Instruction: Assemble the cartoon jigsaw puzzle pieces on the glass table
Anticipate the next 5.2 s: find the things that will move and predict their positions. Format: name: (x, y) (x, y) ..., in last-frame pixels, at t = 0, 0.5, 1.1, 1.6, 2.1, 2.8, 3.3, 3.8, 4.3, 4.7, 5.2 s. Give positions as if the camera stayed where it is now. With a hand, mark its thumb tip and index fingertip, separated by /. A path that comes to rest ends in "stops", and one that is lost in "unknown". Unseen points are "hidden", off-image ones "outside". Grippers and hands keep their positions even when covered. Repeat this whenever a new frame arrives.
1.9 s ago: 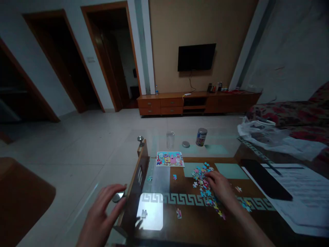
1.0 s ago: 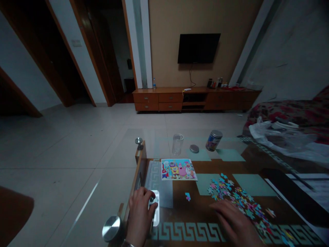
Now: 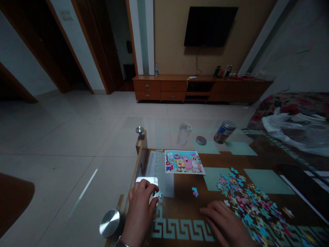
right hand: (210, 220)/(199, 213) (213, 222)/(200, 217) (214, 223)/(200, 215) (214, 222)/(200, 215) (215, 225)/(200, 217) (229, 193)/(220, 185) (231, 199)/(218, 192) (235, 195)/(222, 189) (236, 192)/(226, 188) (234, 192)/(225, 189) (233, 192)/(226, 190)

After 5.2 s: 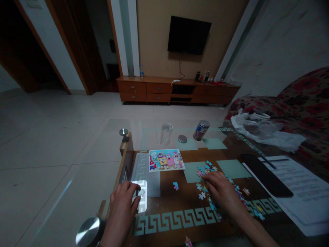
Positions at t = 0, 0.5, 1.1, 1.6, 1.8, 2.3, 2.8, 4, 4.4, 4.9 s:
light blue puzzle piece: hidden hidden hidden hidden hidden (209, 163) (208, 163) (216, 168) (212, 170) (213, 169)
right hand: (206, 181)/(201, 180) (206, 181)/(200, 180) (209, 180)/(202, 178) (223, 172)/(216, 170) (227, 171)/(221, 170) (211, 167)/(209, 168) (210, 167)/(211, 170) (222, 170)/(217, 169) (217, 175)/(213, 172) (218, 175)/(214, 172)

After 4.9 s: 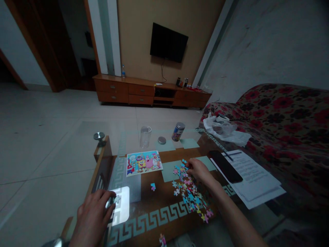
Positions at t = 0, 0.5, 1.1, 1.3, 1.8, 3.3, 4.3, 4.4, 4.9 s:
light blue puzzle piece: (187, 165) (188, 167) (126, 194) (122, 195) (122, 196) (122, 196) (121, 197) stops
right hand: (191, 171)/(188, 169) (192, 172)/(189, 169) (129, 194)/(125, 195) (126, 191)/(123, 192) (125, 200)/(121, 195) (123, 199)/(120, 193) (125, 201)/(121, 195) (125, 201)/(121, 196) (123, 199)/(119, 197)

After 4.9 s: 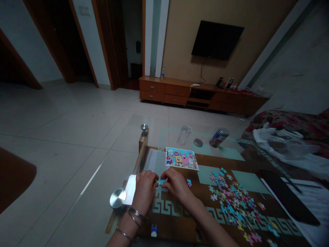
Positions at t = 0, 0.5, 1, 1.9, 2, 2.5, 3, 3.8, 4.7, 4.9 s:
right hand: (164, 184)/(162, 180) (163, 184)/(161, 180) (165, 182)/(162, 183) (169, 186)/(164, 180) (168, 186)/(163, 180) (166, 185)/(162, 183) (165, 182)/(163, 182) (165, 184)/(163, 184) (253, 184)/(247, 181) (255, 186)/(249, 184)

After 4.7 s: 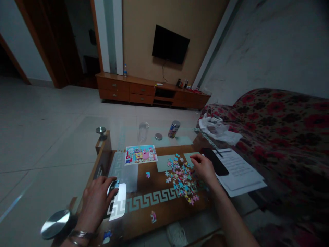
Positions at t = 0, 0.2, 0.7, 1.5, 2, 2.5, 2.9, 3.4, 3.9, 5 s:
sky blue puzzle piece: hidden hidden hidden (176, 155) (177, 155) (172, 160) (167, 165) (121, 179) (120, 182) (119, 183)
right hand: (193, 159)/(190, 159) (195, 160)/(192, 160) (192, 162)/(188, 163) (177, 159)/(177, 158) (177, 159)/(178, 158) unknown

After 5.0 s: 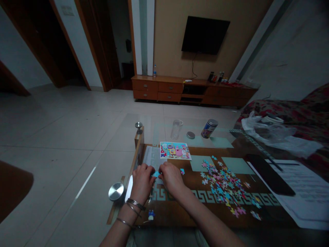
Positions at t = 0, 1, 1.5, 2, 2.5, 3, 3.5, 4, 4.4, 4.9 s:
left hand: (152, 177)/(154, 173) (154, 185)/(156, 173) (156, 187)/(159, 174) (156, 189)/(159, 174) (153, 187)/(155, 172) (156, 187)/(158, 178) (156, 188)/(159, 179) (140, 176)/(143, 170) (141, 181)/(144, 180) (149, 185)/(156, 177)
right hand: (162, 176)/(160, 173) (178, 187)/(170, 182) (177, 188)/(170, 184) (165, 180)/(159, 179) (164, 183)/(160, 180) (164, 183)/(159, 181) (163, 183)/(156, 178) (176, 180)/(166, 171) (173, 184)/(165, 184) (173, 183)/(165, 185)

